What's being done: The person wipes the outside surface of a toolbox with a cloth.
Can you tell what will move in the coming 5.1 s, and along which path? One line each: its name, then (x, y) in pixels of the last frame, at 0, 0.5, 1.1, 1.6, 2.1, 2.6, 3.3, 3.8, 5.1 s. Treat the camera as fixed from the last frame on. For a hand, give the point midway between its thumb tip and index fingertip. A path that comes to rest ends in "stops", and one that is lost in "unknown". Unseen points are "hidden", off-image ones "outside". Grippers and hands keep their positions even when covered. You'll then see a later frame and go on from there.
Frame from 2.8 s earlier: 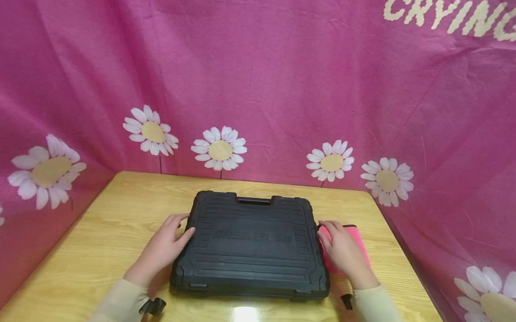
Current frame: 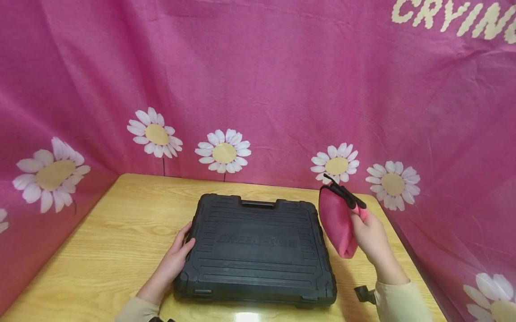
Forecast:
pink cloth with black trim: (339, 218) (277, 210) (241, 207) (236, 207) (234, 233) (235, 254) (236, 269) (241, 249) hidden
right hand: (348, 210) (282, 201) (234, 203) (227, 222) (224, 243) (225, 267) (222, 294) (237, 258) unknown

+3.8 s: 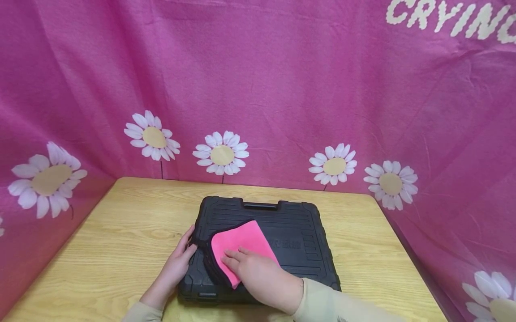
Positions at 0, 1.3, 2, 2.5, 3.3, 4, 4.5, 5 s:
pink cloth with black trim: (240, 251) hidden (260, 246) (262, 269) (266, 266) (277, 218) (282, 208) (288, 199)

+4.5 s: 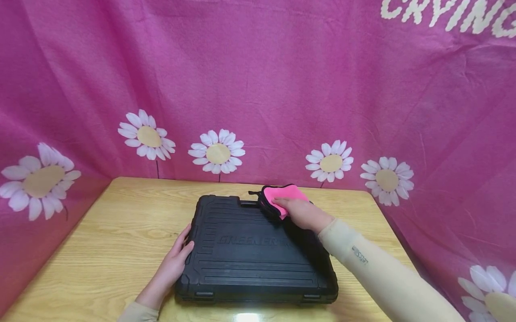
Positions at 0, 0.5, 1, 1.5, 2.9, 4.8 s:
pink cloth with black trim: (279, 206) (284, 197) (289, 208) (294, 247) (304, 232) hidden

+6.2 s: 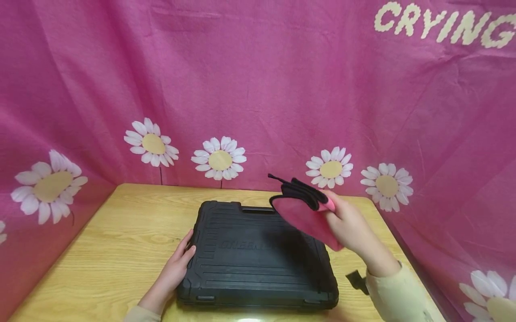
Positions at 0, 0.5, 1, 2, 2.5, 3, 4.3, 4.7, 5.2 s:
pink cloth with black trim: (306, 212) (250, 189) (221, 195) (230, 201) (240, 203) (250, 205) (279, 201) (296, 203) (308, 209)
right hand: (318, 201) (260, 183) (226, 194) (235, 200) (247, 205) (258, 206) (285, 202) (299, 203) (308, 208)

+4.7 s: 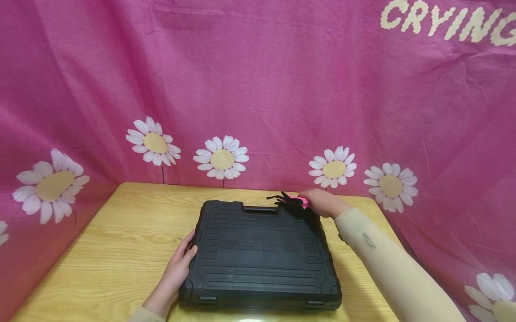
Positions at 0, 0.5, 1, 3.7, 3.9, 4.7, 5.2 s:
pink cloth with black trim: (299, 203) (310, 209) (323, 222) (331, 305) (323, 305) (257, 304) (218, 308)
right hand: (302, 203) (311, 208) (324, 225) (322, 313) (312, 316) (257, 318) outside

